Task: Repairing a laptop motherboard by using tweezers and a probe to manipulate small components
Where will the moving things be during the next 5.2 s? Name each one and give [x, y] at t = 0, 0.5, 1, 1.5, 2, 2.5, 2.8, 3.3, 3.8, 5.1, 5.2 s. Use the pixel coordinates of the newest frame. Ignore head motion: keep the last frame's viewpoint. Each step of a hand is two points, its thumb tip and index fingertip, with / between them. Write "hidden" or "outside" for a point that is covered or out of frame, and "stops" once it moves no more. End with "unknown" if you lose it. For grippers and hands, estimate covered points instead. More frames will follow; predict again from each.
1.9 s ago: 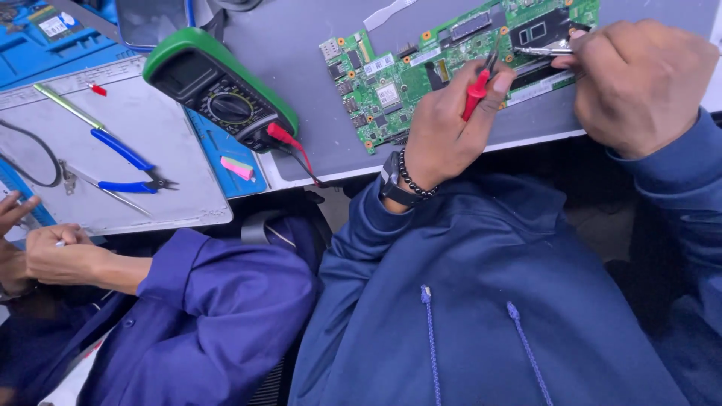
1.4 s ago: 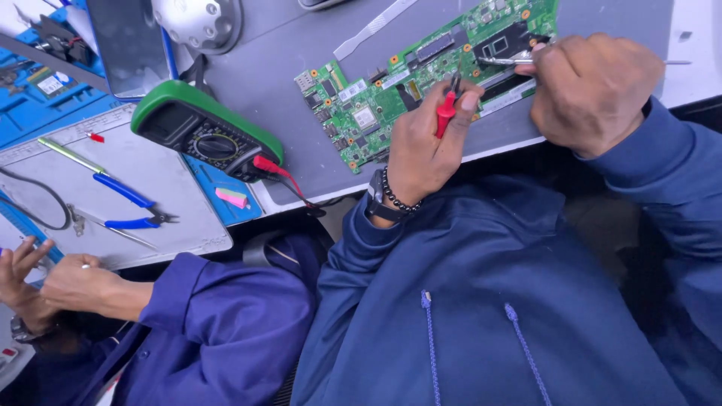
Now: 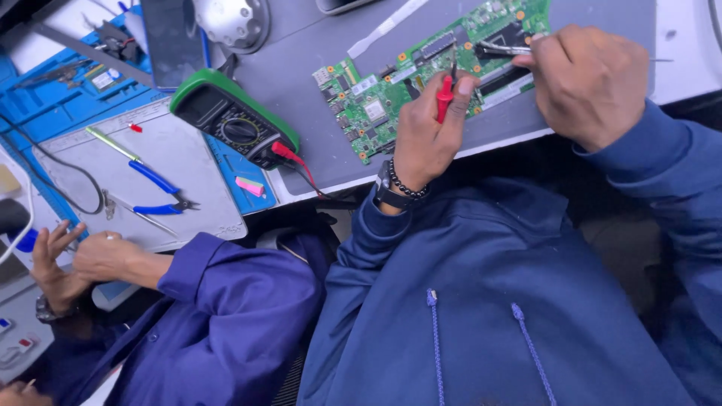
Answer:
metal tweezers: [520, 51] [518, 55] [521, 49] [533, 49] [561, 51] [549, 47] [546, 48] [545, 35] [559, 33] [562, 23] [562, 21]
black and silver foil sheet: [501, 50] [497, 55] [497, 45] [500, 51] [510, 47] [509, 31] [511, 32] [510, 44] [518, 47] [502, 48] [501, 47]
right hand: [517, 42]/[552, 66] [521, 45]/[558, 73] [523, 36]/[551, 68] [531, 44]/[558, 36] [556, 57]/[584, 36] [557, 33]/[577, 37] [557, 34]/[584, 62] [556, 15]/[582, 56] [560, 15]/[590, 31] [571, 6]/outside [578, 1]/[572, 1]

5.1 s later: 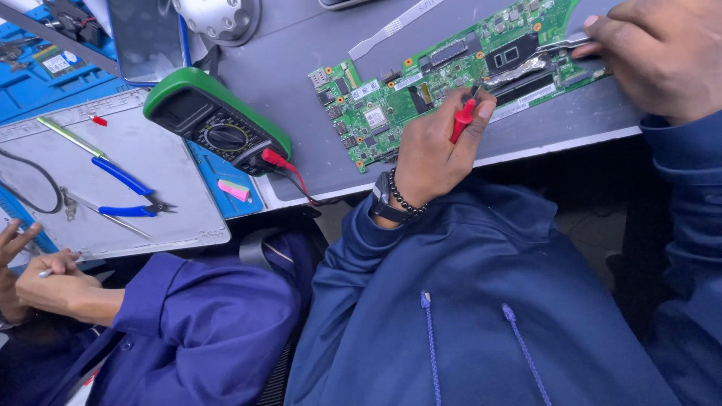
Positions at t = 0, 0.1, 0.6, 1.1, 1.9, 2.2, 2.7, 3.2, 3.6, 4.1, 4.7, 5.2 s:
metal tweezers: [573, 43] [574, 41] [572, 35] [621, 25] [568, 45] [560, 49] [555, 41] [557, 47] [559, 52] [555, 60] [558, 59] [625, 49]
red and black multimeter probes: [465, 116] [464, 117] [466, 118] [464, 118] [461, 118] [464, 119] [495, 130] [495, 135] [507, 133] [506, 136] [509, 139] [508, 142]
black and silver foil sheet: [517, 72] [517, 71] [512, 68] [518, 75] [516, 75] [515, 75] [512, 68] [508, 70] [505, 71] [501, 65] [503, 65] [493, 73]
left hand: [484, 110]/[484, 109] [485, 110]/[484, 110] [486, 114]/[484, 108] [484, 111]/[486, 108] [483, 112]/[484, 108] [487, 113]/[485, 109] [510, 134]/[506, 89] [508, 137]/[503, 90] [501, 142]/[504, 91] [510, 135]/[496, 87] [509, 137]/[498, 91] [490, 140]/[497, 98]
right hand: [584, 26]/[588, 19] [592, 23]/[585, 21] [604, 19]/[586, 15] [628, 31]/[630, 21] [573, 29]/[579, 30] [584, 27]/[576, 25] [594, 28]/[586, 38] unknown

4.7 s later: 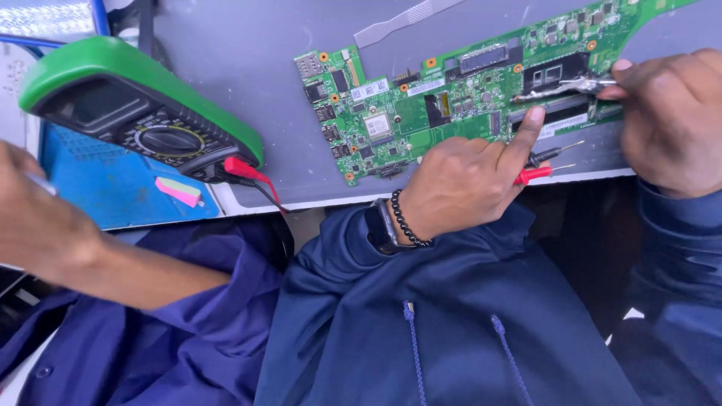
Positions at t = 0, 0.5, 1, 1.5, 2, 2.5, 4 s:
metal tweezers: [602, 82] [673, 82] [620, 82] [619, 76] [614, 76] [614, 75] [607, 76]
black and silver foil sheet: [557, 90] [544, 99] stops
left hand: [532, 163]/[538, 114] [511, 164]/[533, 122] [506, 164]/[530, 125] [508, 165]/[530, 124] [511, 165]/[529, 124] [528, 168]/[532, 119] [520, 167]/[531, 120]
right hand: [649, 79]/[613, 70] [686, 90]/[670, 77] [646, 71]/[633, 77] [632, 65]/[635, 58] [628, 61]/[629, 64] [608, 60]/[622, 77] [604, 66]/[632, 81]

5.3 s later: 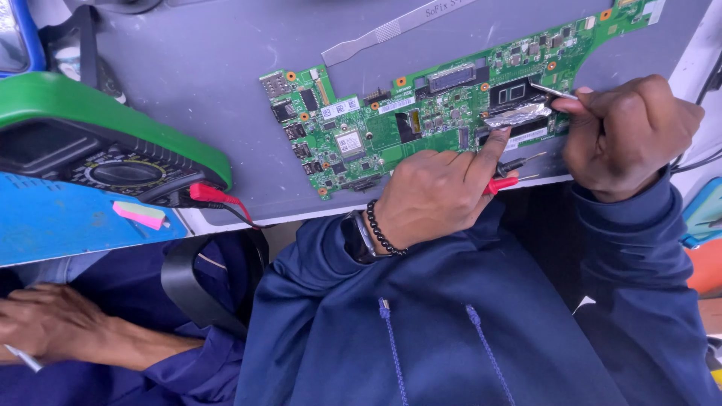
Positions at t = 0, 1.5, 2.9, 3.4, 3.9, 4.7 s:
metal tweezers: [562, 95] [563, 90] [575, 89] [587, 85] [583, 93] [566, 87]
right hand: [588, 84]/[591, 114] [577, 78]/[583, 95] [559, 81]/[590, 85] [572, 78]/[596, 81] [566, 91]/[591, 87] [543, 84]/[580, 85]

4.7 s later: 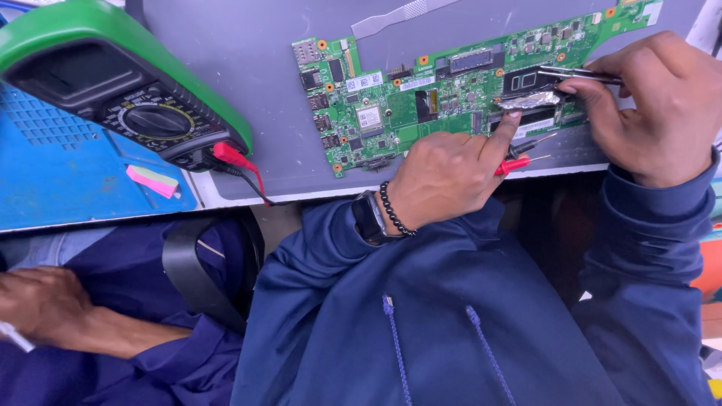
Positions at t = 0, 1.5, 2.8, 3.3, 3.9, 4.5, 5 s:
metal tweezers: [582, 74] [567, 79] [557, 72] [555, 73] [560, 76] [551, 73] [552, 75]
red and black multimeter probes: [516, 160] [518, 161] [523, 150] stops
left hand: [498, 161]/[513, 115] [513, 157]/[516, 113] [521, 164]/[531, 101] [520, 155]/[534, 98] [516, 157]/[535, 101] [521, 159]/[535, 101] [521, 162]/[532, 102]
right hand: [560, 71]/[596, 73] [576, 63]/[591, 90] [562, 70]/[598, 94] [570, 59]/[597, 97] [559, 61]/[599, 99] [550, 65]/[583, 87] [557, 62]/[590, 97]

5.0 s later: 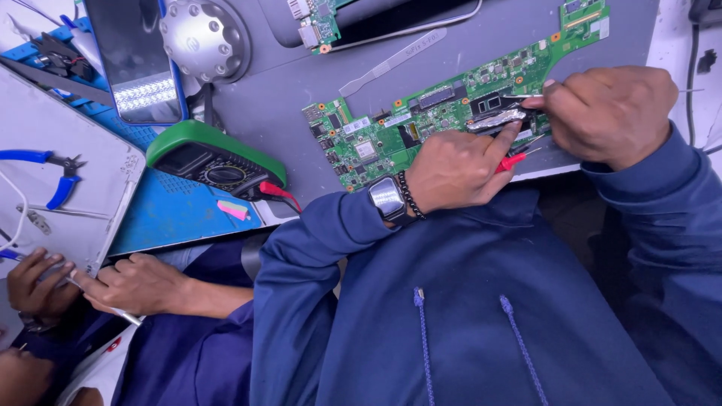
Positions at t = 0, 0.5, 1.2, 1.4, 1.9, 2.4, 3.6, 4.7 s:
right hand: [534, 85]/[573, 111] [532, 82]/[575, 92] [540, 82]/[558, 88] [523, 78]/[557, 82] [518, 85]/[561, 85] [512, 83]/[557, 95] [524, 77]/[544, 93] [515, 83]/[553, 100]

